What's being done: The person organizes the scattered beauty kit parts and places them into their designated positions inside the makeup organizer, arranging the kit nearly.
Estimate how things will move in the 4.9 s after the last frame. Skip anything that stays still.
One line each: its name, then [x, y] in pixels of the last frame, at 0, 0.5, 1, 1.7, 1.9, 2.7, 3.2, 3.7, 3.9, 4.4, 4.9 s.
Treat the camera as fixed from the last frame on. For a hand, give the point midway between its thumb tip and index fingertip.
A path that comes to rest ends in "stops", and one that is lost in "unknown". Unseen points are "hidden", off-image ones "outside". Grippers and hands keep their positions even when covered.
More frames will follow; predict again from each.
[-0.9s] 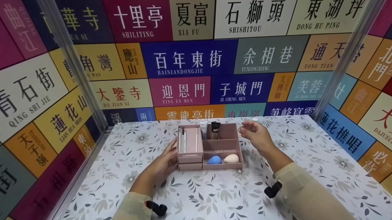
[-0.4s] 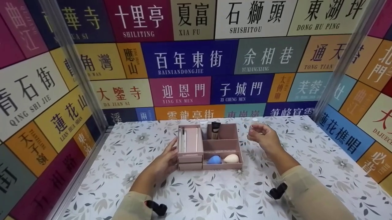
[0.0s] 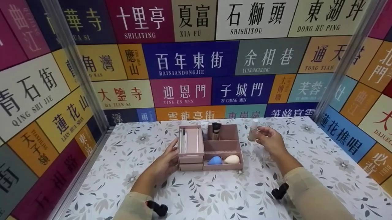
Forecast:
small clear bottle with white cap: [253, 130] [253, 130] [253, 130] [252, 132] [251, 130] [237, 121] [232, 124] [230, 128] [228, 128] [228, 132] [228, 133]
right hand: [260, 127] [260, 128] [257, 126] [255, 127] [255, 124] [241, 116] [236, 120] stops

